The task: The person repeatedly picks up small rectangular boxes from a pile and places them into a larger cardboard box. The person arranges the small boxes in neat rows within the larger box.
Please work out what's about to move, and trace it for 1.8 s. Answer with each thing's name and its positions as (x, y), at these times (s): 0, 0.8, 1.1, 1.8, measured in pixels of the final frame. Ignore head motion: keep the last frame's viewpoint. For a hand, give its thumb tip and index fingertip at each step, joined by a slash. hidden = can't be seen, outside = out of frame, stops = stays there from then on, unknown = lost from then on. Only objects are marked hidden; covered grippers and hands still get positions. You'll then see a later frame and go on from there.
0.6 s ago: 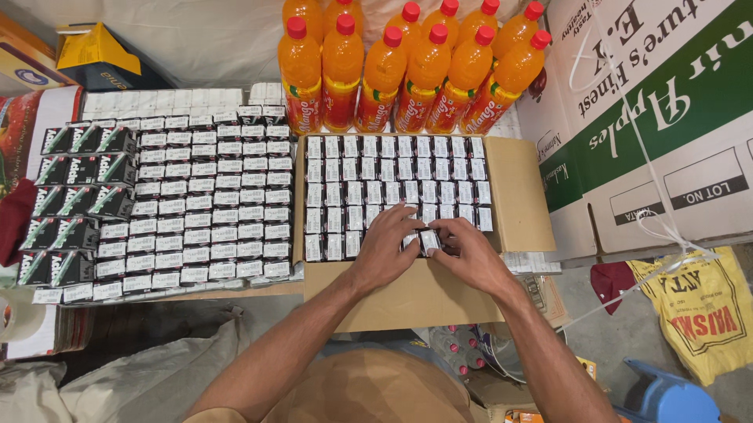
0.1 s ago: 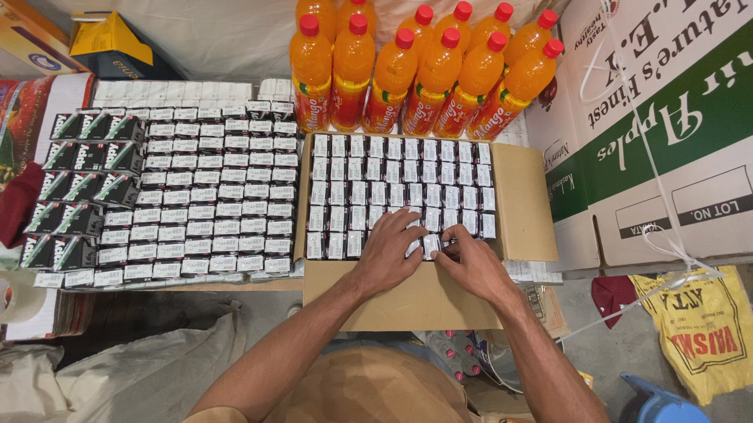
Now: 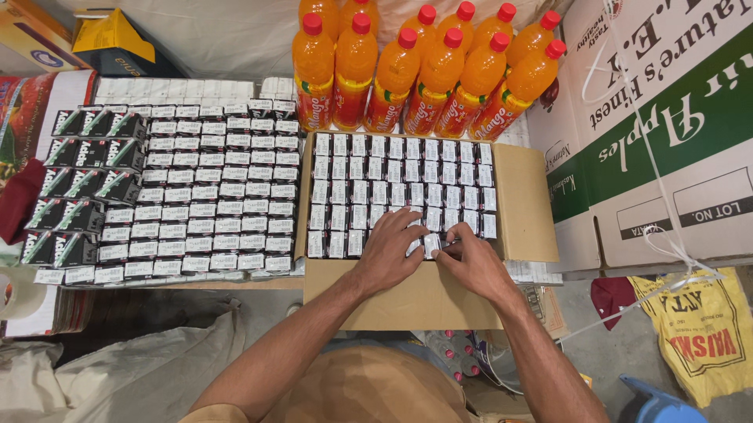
left hand: (420, 249)/(426, 234) (386, 243)/(402, 216) (324, 236)/(327, 193) (165, 242)/(138, 215)
right hand: (435, 256)/(447, 244) (421, 231)/(439, 244) (348, 227)/(352, 182) (169, 234)/(169, 193)

